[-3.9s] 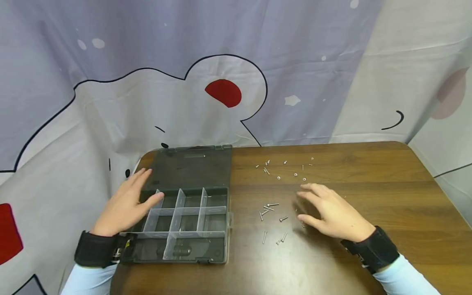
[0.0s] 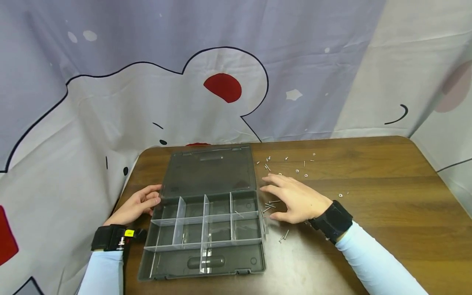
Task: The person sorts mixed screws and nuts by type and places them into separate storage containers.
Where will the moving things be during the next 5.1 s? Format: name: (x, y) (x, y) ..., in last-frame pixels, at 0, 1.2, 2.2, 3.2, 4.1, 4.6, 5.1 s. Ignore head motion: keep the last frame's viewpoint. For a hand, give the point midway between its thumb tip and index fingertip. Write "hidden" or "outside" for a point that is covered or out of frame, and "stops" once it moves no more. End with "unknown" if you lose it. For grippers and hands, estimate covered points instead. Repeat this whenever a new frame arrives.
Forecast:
long silver screw: (270, 205) (280, 202) (259, 196) (244, 204) stops
right hand: (262, 202) (281, 201) (261, 196) (241, 200) (261, 212) (282, 228) (285, 234)

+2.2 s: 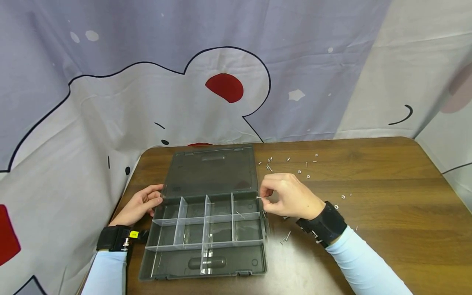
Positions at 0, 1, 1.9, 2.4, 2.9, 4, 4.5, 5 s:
long silver screw: (261, 197) (246, 204) stops
long silver screw: (288, 236) (288, 236) (288, 236) (288, 236) (288, 239) (270, 209) (246, 197) (241, 209)
right hand: (263, 197) (242, 201) (263, 214) (284, 229) (287, 235) (274, 208) (249, 196) (232, 193)

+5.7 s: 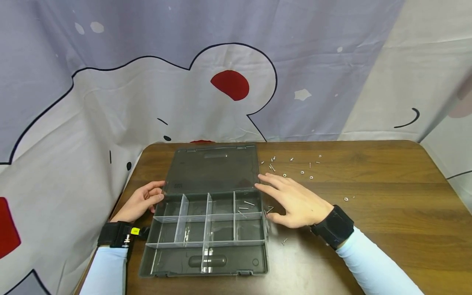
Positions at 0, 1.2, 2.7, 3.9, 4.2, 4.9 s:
long silver screw: (270, 209) (271, 213) (260, 194) (254, 212) stops
right hand: (259, 198) (271, 212) (259, 193) (242, 196) (254, 199) (265, 211)

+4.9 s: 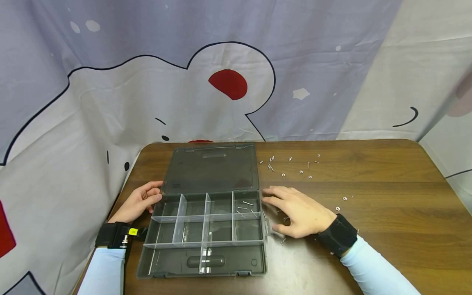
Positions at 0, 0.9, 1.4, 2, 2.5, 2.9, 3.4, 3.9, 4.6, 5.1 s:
long silver screw: hidden (266, 212) (269, 213) (262, 200) (249, 197) (249, 197) (248, 208) stops
right hand: (264, 210) (265, 213) (267, 211) (260, 200) (248, 197) (246, 196) (244, 183) (256, 173) (265, 168) (271, 168)

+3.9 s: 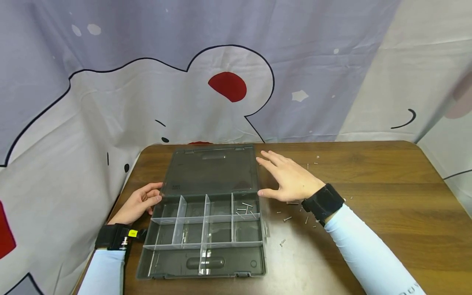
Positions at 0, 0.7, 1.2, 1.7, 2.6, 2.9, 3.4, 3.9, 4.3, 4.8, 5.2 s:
long silver screw: (271, 169) (271, 169) (271, 168) (273, 170) (271, 168) (258, 174) (241, 190) (248, 203) stops
right hand: (255, 174) (264, 170) (270, 169) (276, 170) (274, 169) (261, 175) (246, 189) (235, 195) (259, 195) (290, 214) (301, 222)

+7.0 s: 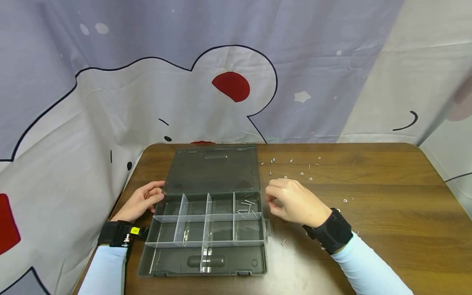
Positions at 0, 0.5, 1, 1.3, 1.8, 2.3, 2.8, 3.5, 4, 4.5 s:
short thin silver screw: (268, 202) (229, 198) hidden hidden hidden hidden hidden hidden hidden hidden
short thin silver screw: (309, 166) (309, 166) (309, 166) (309, 166) (309, 166) (308, 165) (308, 164) (304, 165) (259, 177) (218, 195)
right hand: (269, 200) (233, 198) (212, 199) (219, 195) (264, 164) (303, 163) (306, 166) (302, 167) (262, 177) (225, 194)

